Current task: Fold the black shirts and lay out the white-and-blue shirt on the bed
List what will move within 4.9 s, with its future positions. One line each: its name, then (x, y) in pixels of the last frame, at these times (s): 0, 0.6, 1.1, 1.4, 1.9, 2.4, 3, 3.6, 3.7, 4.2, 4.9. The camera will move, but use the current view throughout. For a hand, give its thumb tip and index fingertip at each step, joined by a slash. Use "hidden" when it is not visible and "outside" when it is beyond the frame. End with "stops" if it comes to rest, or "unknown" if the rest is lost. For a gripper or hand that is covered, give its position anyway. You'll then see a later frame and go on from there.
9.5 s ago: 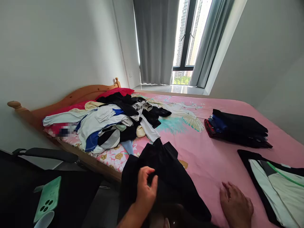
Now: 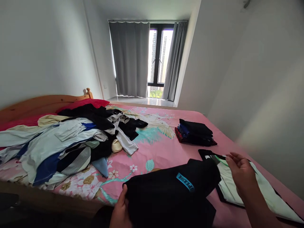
black shorts with blue logo: (171, 193) (181, 201) (182, 201) (182, 200) (184, 207) (193, 212) (189, 201) (188, 190) (186, 187) (207, 211) (182, 201)
left hand: (129, 188)/(136, 180) (184, 224)/(182, 203) outside/(194, 215) outside/(199, 222) outside (163, 222)/(171, 212) (154, 175)/(153, 183) (138, 163)/(140, 159) (140, 159)/(145, 153) (131, 146)/(137, 134) (137, 159)/(129, 166)
right hand: (224, 157)/(225, 155) (180, 217)/(177, 193) outside/(188, 194) (187, 226)/(195, 198) (198, 216)/(204, 196) (210, 205)/(208, 192) (236, 195)/(221, 175) (244, 170)/(231, 157) (245, 165)/(230, 152) (299, 164)/(271, 148) (237, 178)/(218, 165)

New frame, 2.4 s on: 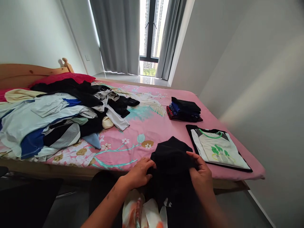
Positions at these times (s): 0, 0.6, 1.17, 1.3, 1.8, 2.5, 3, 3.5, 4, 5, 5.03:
black shorts with blue logo: (173, 168) (170, 160) (170, 152) (168, 149) (181, 159) (163, 158) (158, 158) (159, 165) (156, 161) (153, 168) (153, 168)
left hand: (149, 177)/(156, 170) (141, 143)/(140, 150) (124, 133)/(127, 131) (126, 128)/(131, 124) (108, 107)/(117, 100) (122, 128)/(114, 134) (124, 132)/(117, 139) (128, 156)/(142, 161) (123, 159)/(135, 142) (159, 140)/(158, 144) (159, 140)/(157, 145)
right hand: (187, 162)/(187, 153) (208, 152)/(199, 139) (218, 134)/(210, 125) (221, 129)/(211, 119) (265, 117)/(247, 107) (212, 138)/(198, 129) (207, 140)/(181, 130) (198, 142)/(177, 129) (194, 152)/(170, 139) (176, 154)/(159, 146) (176, 154)/(159, 146)

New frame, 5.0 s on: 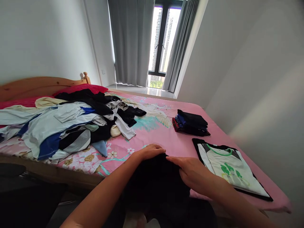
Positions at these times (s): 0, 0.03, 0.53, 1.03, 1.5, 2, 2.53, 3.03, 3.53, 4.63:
black shorts with blue logo: (159, 181) (159, 180) (163, 180) (161, 179) (162, 183) (169, 147) (170, 141) (177, 136) (162, 141) (156, 148)
left hand: (166, 151)/(164, 156) (166, 151)/(164, 157) (159, 161)/(163, 160) (143, 162)/(146, 155) (134, 162)/(137, 161) (131, 105)/(136, 103) (148, 115)/(147, 111) (130, 98)/(134, 92) (138, 103)/(139, 105) (133, 169)/(133, 159)
right hand: (183, 168)/(166, 158) (183, 168)/(166, 158) (185, 164)/(170, 154) (191, 164)/(175, 154) (201, 160)/(189, 148) (222, 115)/(217, 113) (214, 108)/(210, 105) (241, 106)/(230, 96) (200, 106)/(195, 109) (182, 174)/(178, 165)

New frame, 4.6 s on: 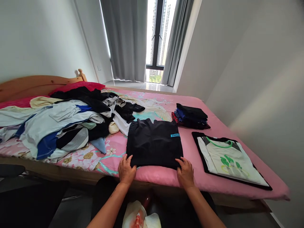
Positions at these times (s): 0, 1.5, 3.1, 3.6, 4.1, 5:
black shorts with blue logo: (154, 143) (156, 144) (157, 147) (157, 148) (188, 183) (164, 167)
left hand: (132, 165)/(132, 156) (130, 171)/(137, 162) (134, 174)/(137, 164) (131, 167)/(135, 164) (95, 100)/(98, 111) (131, 128)/(128, 135)
right hand: (181, 168)/(177, 159) (185, 173)/(177, 165) (188, 178)/(180, 167) (191, 171)/(188, 166) (278, 116)/(262, 108) (208, 134)/(203, 134)

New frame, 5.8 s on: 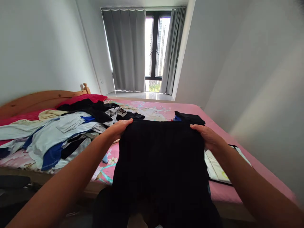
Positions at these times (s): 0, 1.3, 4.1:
black shorts with blue logo: (162, 168) (158, 171) (181, 187)
right hand: (189, 127)/(190, 128) (165, 164)/(162, 163) (200, 165)/(189, 157)

